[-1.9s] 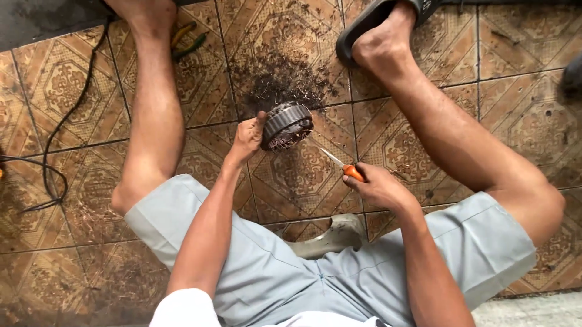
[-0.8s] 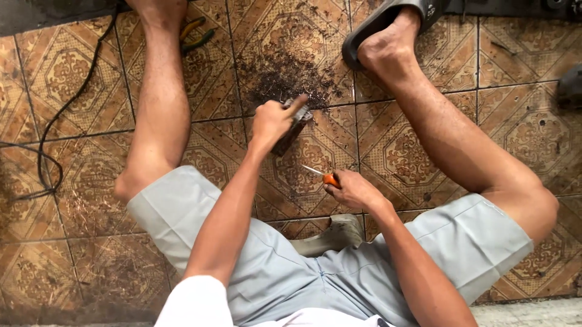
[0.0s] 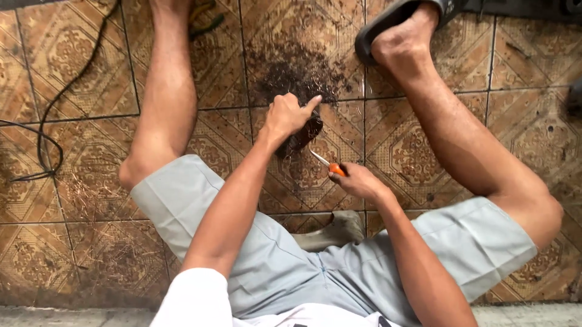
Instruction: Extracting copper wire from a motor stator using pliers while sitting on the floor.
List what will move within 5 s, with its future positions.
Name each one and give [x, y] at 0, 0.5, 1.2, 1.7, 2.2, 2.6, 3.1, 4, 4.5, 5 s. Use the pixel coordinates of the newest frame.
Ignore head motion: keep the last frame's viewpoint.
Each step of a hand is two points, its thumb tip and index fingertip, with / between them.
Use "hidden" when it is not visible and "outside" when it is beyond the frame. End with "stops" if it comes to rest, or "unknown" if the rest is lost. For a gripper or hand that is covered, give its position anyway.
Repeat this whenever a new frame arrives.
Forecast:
motor stator with copper windings: [300, 131] [301, 129] [304, 130] [303, 129] [304, 134] [306, 134] [301, 128] [310, 118] [310, 120] [308, 123]
orange-handled needle-nose pliers: [332, 166] [329, 161] [320, 160] [318, 164] [317, 168] [313, 168] [324, 175] [341, 148] [330, 165] [320, 155]
left hand: [315, 95]/[301, 116] [307, 110]/[294, 127] [309, 116]/[295, 132] [309, 116]/[295, 131] [310, 124]/[293, 138] [313, 126]/[299, 139] [309, 111]/[296, 126] [320, 96]/[310, 105] [318, 99]/[307, 110] [318, 102]/[307, 110]
right hand: [330, 176]/[340, 178] [339, 173]/[337, 164] [333, 175]/[332, 165] [317, 167]/[320, 170] [318, 168]/[318, 177] [326, 174]/[329, 166] [319, 188]/[328, 184] [355, 167]/[354, 144] [334, 167]/[333, 161] [324, 156]/[321, 154]

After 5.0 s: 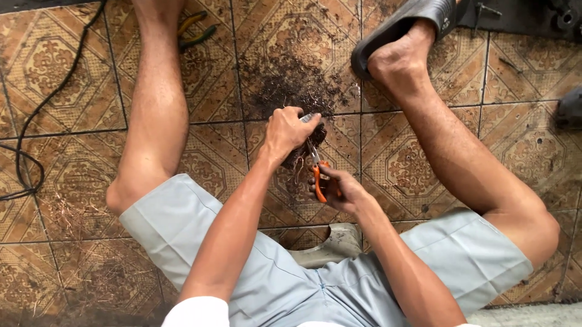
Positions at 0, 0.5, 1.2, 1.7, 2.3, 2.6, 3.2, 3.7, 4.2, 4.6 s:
motor stator with copper windings: [306, 138] [309, 136] [318, 128] [314, 129] [331, 156] [330, 128] [327, 140] [343, 131] [340, 131] [352, 126]
orange-handled needle-nose pliers: [318, 168] [323, 164] [332, 157] [336, 166] [397, 149] [407, 149] [341, 189] [346, 179] [339, 172] [347, 180]
left hand: [318, 118]/[306, 124] [319, 119]/[304, 127] [339, 112]/[314, 115] [332, 106]/[314, 111] [338, 150]/[328, 145] [346, 106]/[319, 125] [329, 130]/[318, 139] [358, 125]/[340, 135] [355, 130]/[335, 132] [366, 127]/[347, 133]
right hand: [323, 169]/[319, 167] [321, 178]/[321, 164] [340, 151]/[335, 153] [339, 167]/[338, 158] [398, 150]/[402, 141] [402, 154]/[406, 145] [338, 196]/[338, 187] [343, 192]/[349, 173] [354, 193]/[345, 173] [349, 199]/[350, 176]

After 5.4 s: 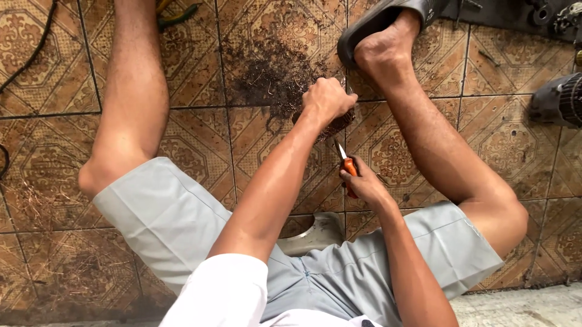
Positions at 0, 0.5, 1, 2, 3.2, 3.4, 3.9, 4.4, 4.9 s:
motor stator with copper windings: [335, 118] [341, 117] [341, 113] [334, 116] [260, 162] [252, 135] [259, 141] [264, 152] [265, 144]
orange-handled needle-nose pliers: [347, 163] [348, 163] [350, 161] [354, 155] [333, 194] [326, 211] [276, 230] [312, 169] [298, 169]
left hand: [354, 94]/[336, 106] [365, 96]/[341, 107] [358, 83]/[344, 98] [343, 78]/[332, 89] [248, 132]/[253, 142] [249, 102]/[248, 113] [258, 102]/[255, 115] [261, 114]/[257, 133] [252, 108]/[249, 138]
right hand: [342, 173]/[344, 160] [345, 171]/[347, 159] [345, 167]/[347, 157] [349, 157]/[352, 148] [327, 202]/[331, 182] [318, 228]/[325, 209] [272, 243]/[280, 223] [304, 182]/[310, 162] [295, 183]/[299, 164]

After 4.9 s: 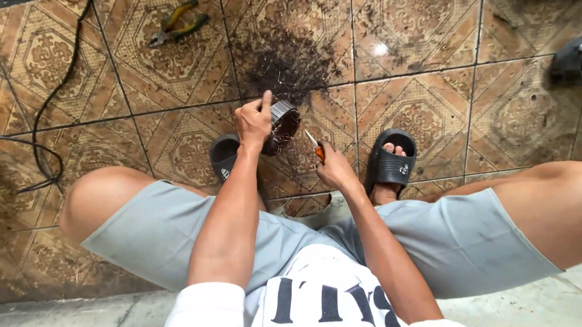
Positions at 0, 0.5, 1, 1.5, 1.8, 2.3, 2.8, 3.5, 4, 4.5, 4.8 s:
motor stator with copper windings: [282, 125] [283, 129] [281, 111] [284, 112] [283, 113] [280, 113] [271, 118] [286, 114] [285, 111] [277, 112] [277, 111]
orange-handled needle-nose pliers: [319, 150] [314, 155] [317, 124] [307, 129] [310, 132] [307, 137] [302, 144] [298, 147] [307, 139] [301, 141] [301, 140]
left hand: [266, 90]/[266, 121] [278, 97]/[272, 118] [283, 85]/[278, 100] [284, 85]/[279, 84] [280, 88]/[273, 85] [284, 89]/[269, 106] [277, 107]/[266, 104] [278, 90]/[271, 115] [264, 90]/[261, 112] [251, 100]/[256, 111] [249, 103]/[256, 104]
right hand: [317, 164]/[320, 144] [314, 173]/[317, 149] [328, 134]/[311, 128] [317, 140]/[304, 124] [320, 138]/[324, 131] [307, 148]/[317, 150] [306, 157]/[318, 156] [304, 158]/[313, 154] [313, 152]/[320, 146] [307, 155]/[314, 148] [306, 154]/[314, 149]

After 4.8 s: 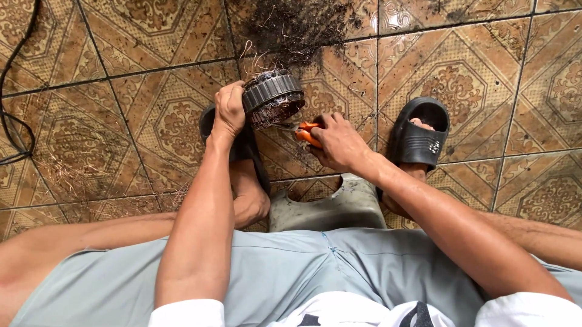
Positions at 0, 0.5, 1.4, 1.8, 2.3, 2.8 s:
motor stator with copper windings: [273, 96] [279, 98] [291, 92] [293, 92] stops
orange-handled needle-nose pliers: [303, 131] [308, 128] [317, 123] [311, 128] [309, 124] [307, 124]
left hand: [238, 87]/[249, 88] [258, 80]/[263, 94] [276, 65]/[278, 82] [279, 63]/[277, 81] [288, 70]/[283, 66] [286, 67]/[282, 72]
right hand: [309, 147]/[318, 141] [316, 143]/[324, 136] [330, 139]/[333, 129] [324, 142]/[324, 130] [321, 139]/[323, 128] [320, 138]/[319, 127]

